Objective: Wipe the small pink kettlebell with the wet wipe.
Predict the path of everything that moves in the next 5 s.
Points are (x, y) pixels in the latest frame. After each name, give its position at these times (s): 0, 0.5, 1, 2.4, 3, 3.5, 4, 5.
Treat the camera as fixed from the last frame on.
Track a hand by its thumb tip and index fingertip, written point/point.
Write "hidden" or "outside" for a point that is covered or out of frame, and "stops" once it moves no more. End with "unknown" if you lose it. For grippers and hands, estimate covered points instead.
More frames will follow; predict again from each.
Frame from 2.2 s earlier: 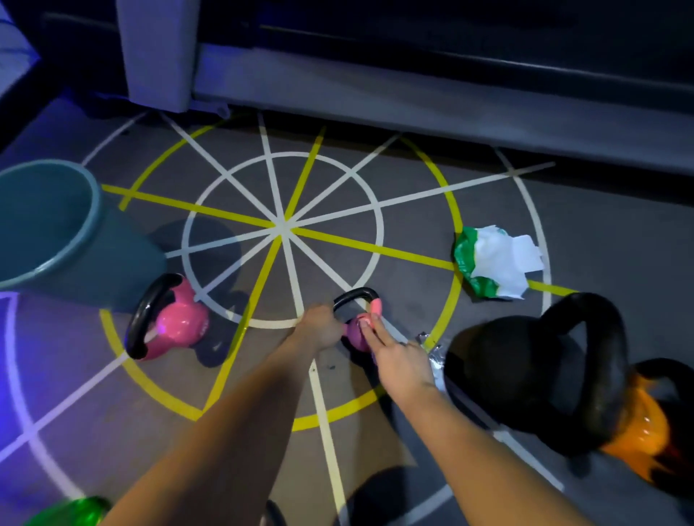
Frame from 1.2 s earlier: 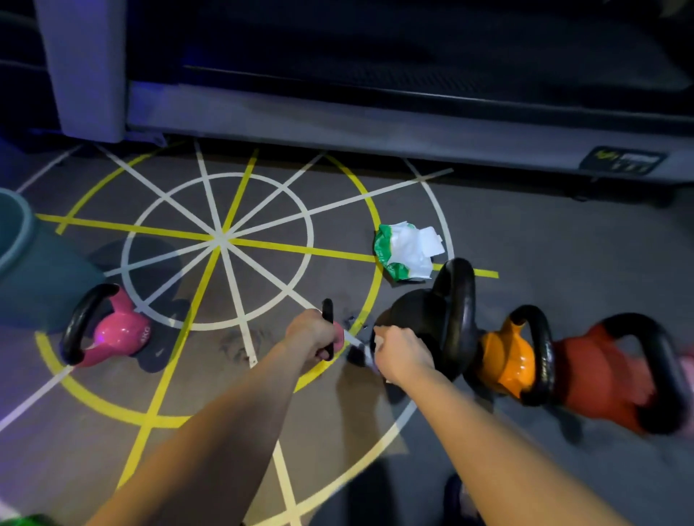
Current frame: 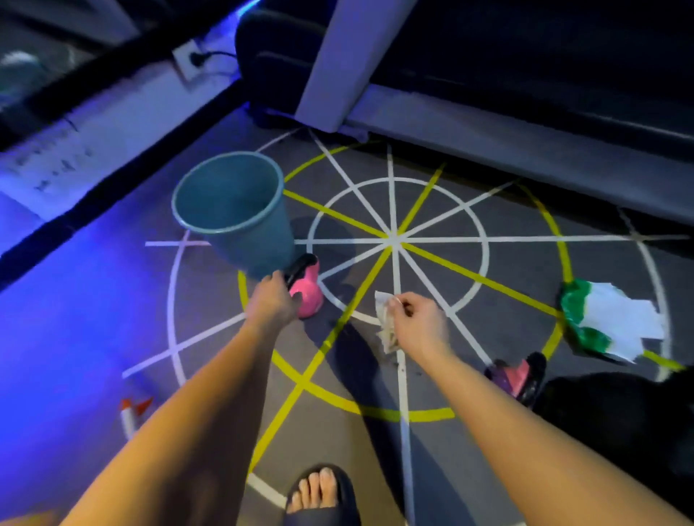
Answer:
pink 4 kg kettlebell with black handle: (304, 289) (321, 301) (416, 425) outside outside outside outside outside
crumpled white wet wipe: (386, 320) (448, 343) (520, 377) hidden hidden hidden hidden hidden
left hand: (299, 297)/(280, 285) (337, 310)/(323, 316) (459, 417)/(417, 415) unknown
right hand: (395, 299)/(387, 307) (449, 316)/(444, 330) (521, 373)/(510, 367) unknown

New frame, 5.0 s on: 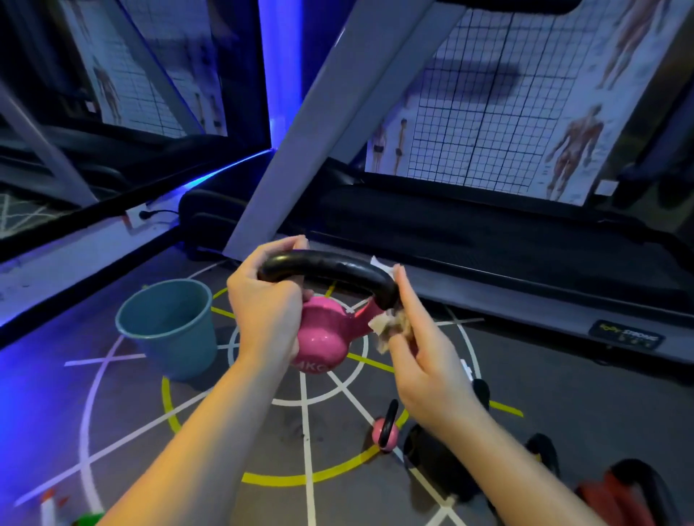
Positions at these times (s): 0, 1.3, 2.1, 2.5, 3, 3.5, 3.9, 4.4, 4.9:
pink 4 kg kettlebell with black handle: (324, 317) (376, 336) (378, 349) (371, 341) (376, 343) (374, 365) (379, 359) (396, 372) (428, 334)
crumpled white wet wipe: (389, 322) (436, 315) (397, 319) (425, 344) (395, 331) (392, 325) (409, 341) (407, 335) (465, 302)
left hand: (305, 251)/(304, 238) (356, 289)/(352, 254) (382, 285)/(364, 250) (363, 291)/(349, 245) (378, 296)/(359, 239) (375, 316)/(370, 249) (368, 329)/(370, 255) (403, 336)/(376, 270) (428, 335)/(417, 316)
right hand: (388, 328)/(395, 261) (449, 329)/(437, 276) (426, 320)/(410, 280) (442, 350)/(434, 300) (413, 346)/(400, 290) (403, 339)/(386, 286) (411, 347)/(397, 303) (400, 344)/(406, 343) (443, 308)/(451, 293)

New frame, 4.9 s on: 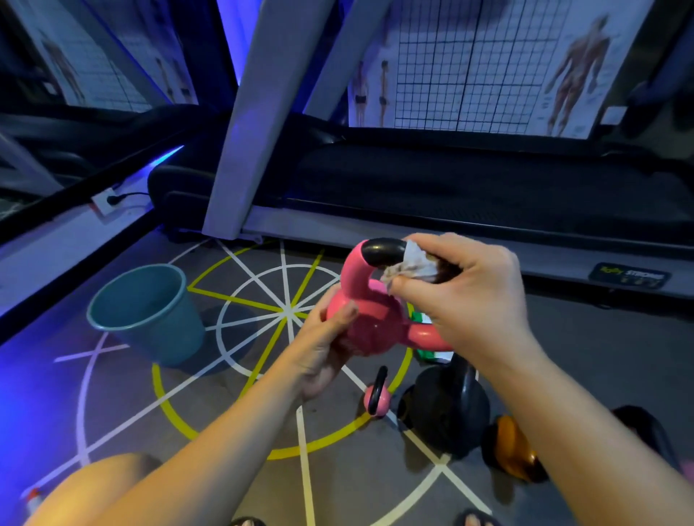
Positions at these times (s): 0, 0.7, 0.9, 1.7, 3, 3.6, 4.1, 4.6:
pink 4 kg kettlebell with black handle: (374, 307) (326, 300) (317, 301) (291, 258) (290, 301) (312, 299) (307, 302) (315, 306)
crumpled white wet wipe: (412, 266) (363, 274) (347, 296) (393, 257) (312, 327) (275, 332) (278, 338) (283, 339)
left hand: (369, 309)/(373, 284) (363, 314)/(324, 268) (358, 322)/(321, 270) (272, 249)/(278, 254) (312, 301)/(321, 312) (318, 305)/(308, 297) (314, 308)/(306, 291) (323, 310)/(317, 301)
right hand: (386, 276)/(394, 256) (377, 279)/(352, 252) (368, 295)/(341, 263) (386, 272)/(368, 256) (276, 347)/(265, 303) (318, 364)/(295, 329) (335, 369)/(309, 353) (338, 354)/(312, 323)

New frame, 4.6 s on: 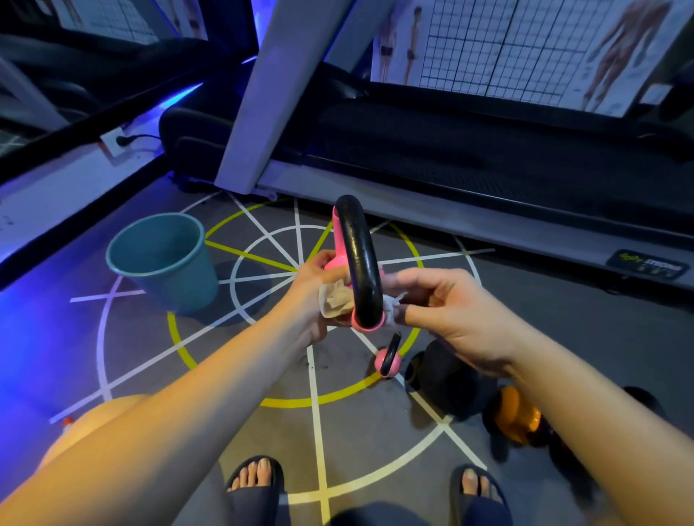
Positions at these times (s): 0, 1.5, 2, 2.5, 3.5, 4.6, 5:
pink 4 kg kettlebell with black handle: (356, 269) (365, 289) (374, 309) (376, 317) (354, 332) (355, 321) (356, 327)
crumpled white wet wipe: (338, 299) (346, 312) (352, 337) (350, 371) (325, 390) (335, 345) (334, 375)
left hand: (366, 274)/(356, 265) (368, 283)/(364, 287) (380, 310)/(375, 304) (394, 325)/(377, 307) (383, 341)/(361, 326) (362, 316)/(353, 312) (380, 336)/(360, 317)
right hand: (392, 319)/(370, 286) (395, 342)/(372, 314) (405, 350)/(378, 338) (398, 359)/(384, 353) (386, 386)/(371, 382) (379, 344)/(356, 338) (387, 372)/(363, 359)

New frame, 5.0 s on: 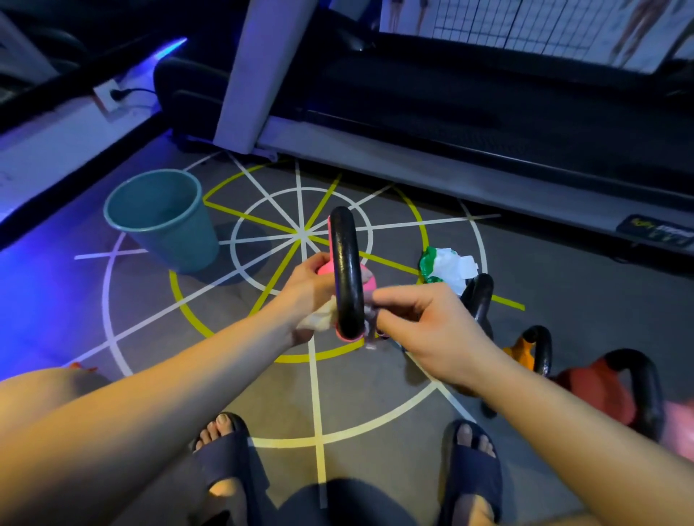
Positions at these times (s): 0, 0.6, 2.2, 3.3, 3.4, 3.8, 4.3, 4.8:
pink 4 kg kettlebell with black handle: (347, 275) (372, 285) (340, 199) (347, 238) (348, 241) (325, 243) (331, 268) (338, 278)
crumpled white wet wipe: (321, 317) (367, 273) (319, 234) (325, 247) (333, 242) (352, 263) (334, 297) (338, 290)
left hand: (370, 282)/(352, 267) (388, 274)/(365, 242) (363, 185)/(331, 180) unknown
right hand: (375, 315)/(350, 301) (406, 270)/(385, 249) (396, 231)/(381, 196) (365, 236)/(358, 213) (371, 233)/(362, 214) (335, 223)/(334, 253) (321, 266)/(322, 280) (339, 270)/(339, 286)

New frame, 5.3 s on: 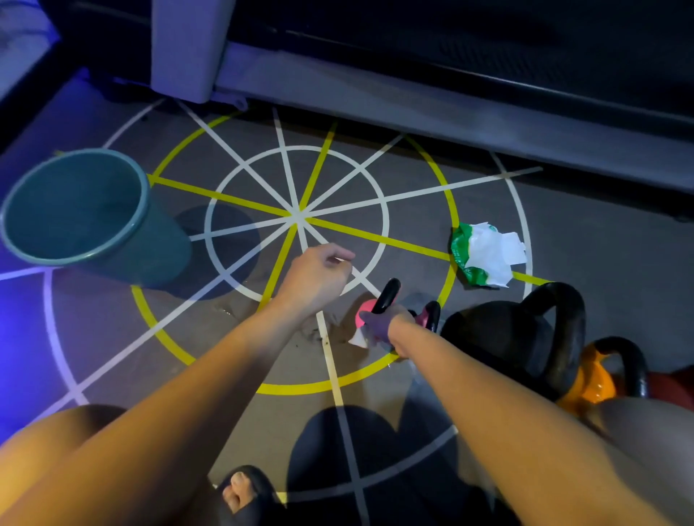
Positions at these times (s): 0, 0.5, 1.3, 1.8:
pink 4 kg kettlebell with black handle: (376, 316) (386, 330) (398, 348) (398, 348)
crumpled white wet wipe: (381, 324) (385, 312) (453, 311) (347, 291)
left hand: (343, 259)/(356, 255) (364, 274)/(376, 270) (453, 317)/(447, 272) (333, 297)/(343, 286)

